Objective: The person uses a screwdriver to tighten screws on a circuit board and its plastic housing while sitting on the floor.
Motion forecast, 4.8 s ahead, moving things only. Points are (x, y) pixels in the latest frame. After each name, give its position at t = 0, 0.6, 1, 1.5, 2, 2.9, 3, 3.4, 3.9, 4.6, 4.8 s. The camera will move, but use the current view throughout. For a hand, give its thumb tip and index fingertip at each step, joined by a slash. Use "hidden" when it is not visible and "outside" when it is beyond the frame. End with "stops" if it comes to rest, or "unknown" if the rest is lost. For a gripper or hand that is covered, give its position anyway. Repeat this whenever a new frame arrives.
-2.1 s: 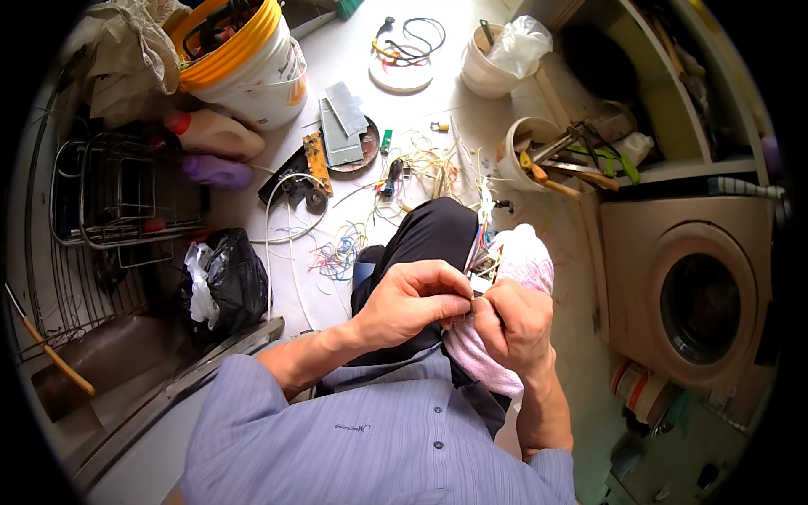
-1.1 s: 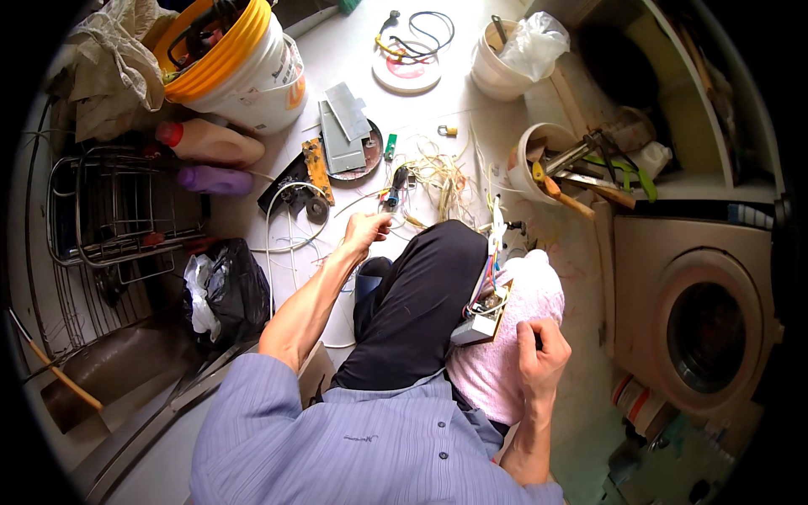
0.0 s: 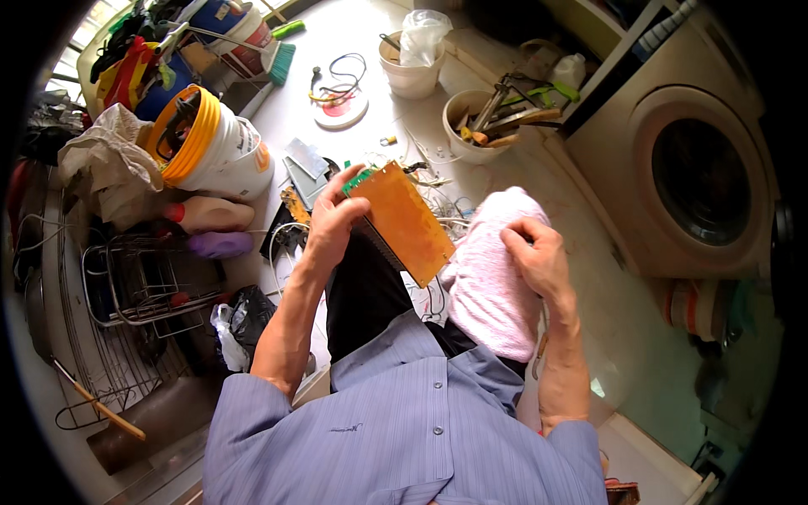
circuit board with brown backing plate and wires: (399, 222) (401, 210) (423, 196) (442, 184) (426, 198) (404, 183) (404, 183) (406, 191) (413, 185) (402, 186) (405, 184)
long black-handled screwdriver: hidden hidden (516, 221) (523, 231) (504, 243) (529, 252) (528, 252) (522, 250) (521, 236) hidden hidden
left hand: (365, 201)/(364, 169) (429, 152)/(443, 138) (461, 141)/(457, 118) (395, 196)/(413, 201) (376, 200)/(392, 198) (357, 175)/(370, 165) (354, 176)/(371, 166) (356, 181)/(375, 174) (367, 179)/(382, 170) (354, 186)/(372, 178) (358, 184)/(376, 174)
right hand: (507, 233)/(507, 236) (461, 183)/(478, 148) (471, 177)/(476, 184) (489, 186)/(490, 189) (479, 206)/(466, 205) (476, 187)/(480, 176) (467, 187)/(471, 175) (467, 194)/(459, 181) (470, 189)/(464, 174) (458, 195)/(459, 171) (465, 196)/(463, 174)

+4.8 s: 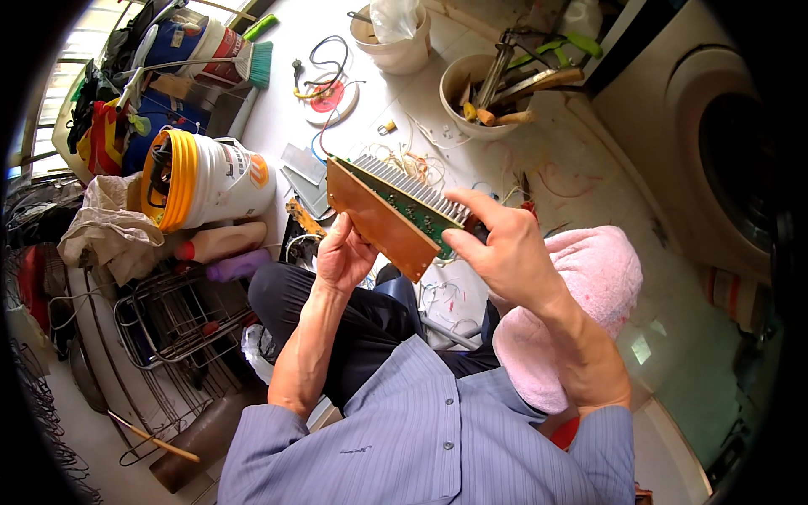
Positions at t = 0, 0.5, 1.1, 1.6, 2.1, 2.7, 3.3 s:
circuit board with brown backing plate and wires: (389, 213) (391, 222) (435, 253) (411, 273) stops
long black-handled screwdriver: hidden hidden (598, 273) (486, 298) (473, 345) (464, 328) (452, 351)
left hand: (341, 215)/(360, 198) (332, 211)/(349, 183) (408, 283)/(396, 226) (391, 293)/(377, 253) (394, 287)/(376, 254) (399, 279)/(378, 250) (400, 271)/(382, 253)
right hand: (457, 232)/(454, 200) (479, 206)/(476, 179) (675, 230)/(688, 205) (556, 270)/(568, 248) (526, 333)/(553, 327) (496, 333)/(516, 335) (479, 374)/(494, 384)

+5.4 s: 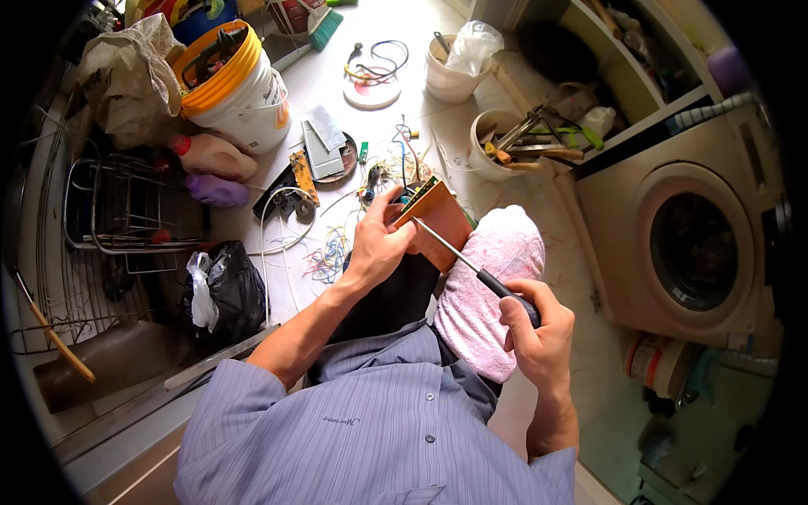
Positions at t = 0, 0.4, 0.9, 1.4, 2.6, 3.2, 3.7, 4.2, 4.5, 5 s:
circuit board with brown backing plate and wires: (437, 222) (446, 226) (459, 231) stops
long black-handled screwdriver: (482, 274) (514, 279) (536, 296) (527, 296) stops
tiny metal screw: (414, 220) (435, 226) (466, 243) (454, 238) (448, 235) stops
left hand: (419, 221)/(411, 197) (430, 243)/(427, 228) (436, 241)/(445, 228) (437, 222)/(438, 234) (436, 222)/(425, 233) (437, 220)/(431, 231) stops
right hand: (503, 302)/(509, 293) (544, 297)/(541, 291) (580, 301)/(558, 306) (572, 303)/(554, 318) (548, 312)/(563, 303) (561, 319)/(583, 301) (569, 313)/(580, 297) (580, 306)/(583, 295) (568, 308)/(581, 293) (560, 313)/(575, 294)

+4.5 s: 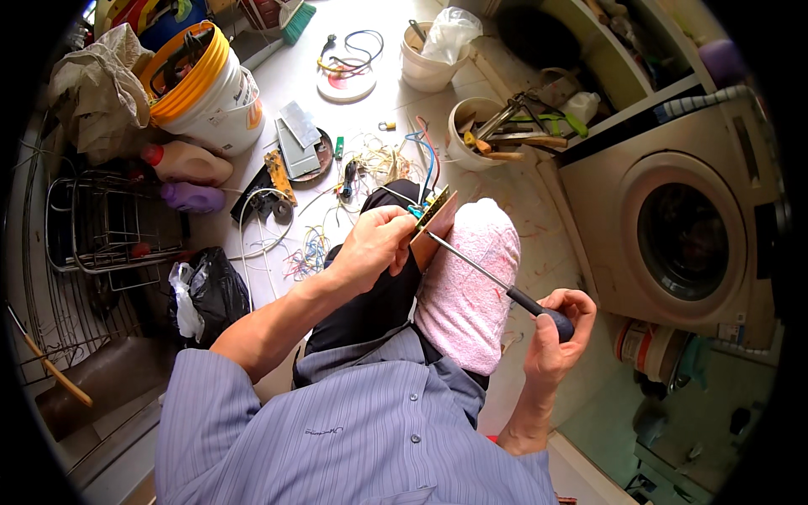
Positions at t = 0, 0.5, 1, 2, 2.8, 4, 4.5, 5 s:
circuit board with brown backing plate and wires: (433, 226) (433, 226) (433, 225) (433, 224) (430, 221) (425, 217) (437, 194) (440, 190)
long black-handled screwdriver: (509, 290) (506, 290) (506, 288) (510, 282) (513, 271) (502, 263) (532, 252) (529, 255)
tiny metal screw: (428, 231) (425, 230) (425, 230) (425, 226) (423, 225) (417, 217) (422, 213) (427, 208)
left hand: (413, 220)/(411, 237) (412, 218)/(412, 236) (408, 226)/(413, 221) (413, 216)/(416, 218) (410, 214)/(413, 214) (402, 204)/(407, 214) (423, 191)/(433, 216) (421, 188)/(425, 223)
right hand: (551, 308)/(565, 291) (543, 311)/(559, 291) (546, 308)/(554, 290) (546, 300)/(561, 275) (557, 285)/(563, 265) (538, 279)/(554, 257) (588, 264)/(575, 249) (582, 270)/(576, 249)

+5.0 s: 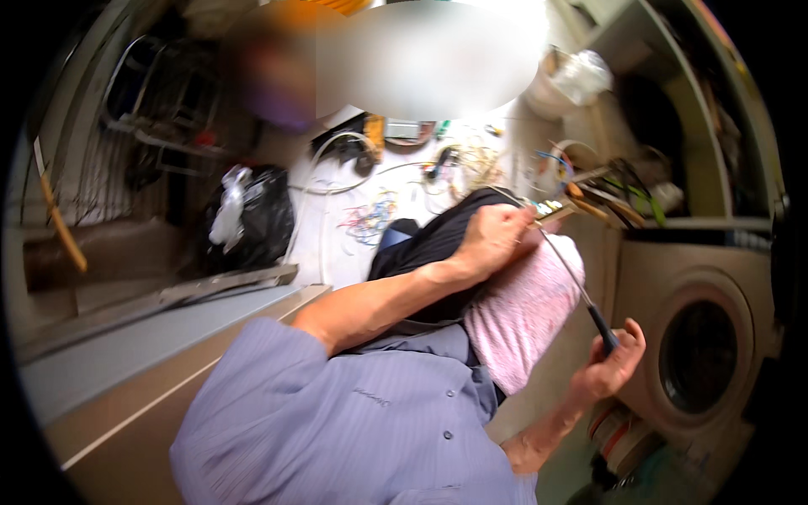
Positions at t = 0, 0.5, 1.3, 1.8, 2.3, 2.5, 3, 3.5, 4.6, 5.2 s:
left hand: (531, 206)/(518, 238) (531, 199)/(514, 237) (527, 216)/(517, 238) (528, 211)/(519, 228) (522, 210)/(514, 226) (523, 211)/(515, 227) (524, 210)/(513, 227) (524, 207)/(516, 226) (526, 213)/(524, 220) (527, 215)/(523, 222)
right hand: (629, 338)/(628, 319) (612, 335)/(625, 323) (630, 342)/(622, 329) (619, 343)/(623, 332) (609, 343)/(620, 331) (617, 341)/(618, 331) (618, 346)/(621, 330) (601, 342)/(619, 330) (625, 347)/(610, 336) (613, 343)/(619, 335)

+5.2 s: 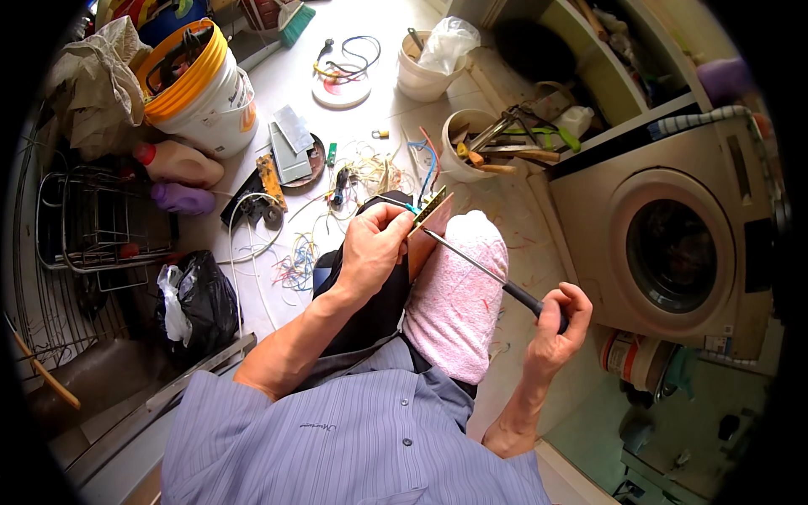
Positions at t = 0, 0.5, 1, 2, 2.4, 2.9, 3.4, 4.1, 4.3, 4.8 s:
long black-handled screwdriver: (505, 285) (506, 286) (514, 285) (507, 302) (467, 297) (471, 261) (441, 273) (445, 288) (451, 288) (466, 287)
tiny metal screw: (420, 227) (423, 229) (426, 230) (430, 238) (431, 241) (421, 246) (409, 252) (426, 262) (429, 264) (437, 259)
left hand: (412, 214)/(414, 221) (410, 216)/(409, 223) (413, 215)/(414, 225) (406, 214)/(411, 222) (403, 226)/(414, 225) (391, 221)/(400, 228) (397, 237)/(408, 242) (414, 258)/(417, 248) (419, 260)/(421, 249) (431, 261)/(432, 243)
right hand: (555, 299)/(559, 288) (556, 303)/(567, 280) (563, 305)/(574, 285) (489, 261)/(488, 256) (437, 246)/(439, 241) (450, 248)/(452, 250) (420, 257)/(428, 259) (428, 270)/(434, 271) (434, 271)/(438, 273) (441, 270)/(449, 270)

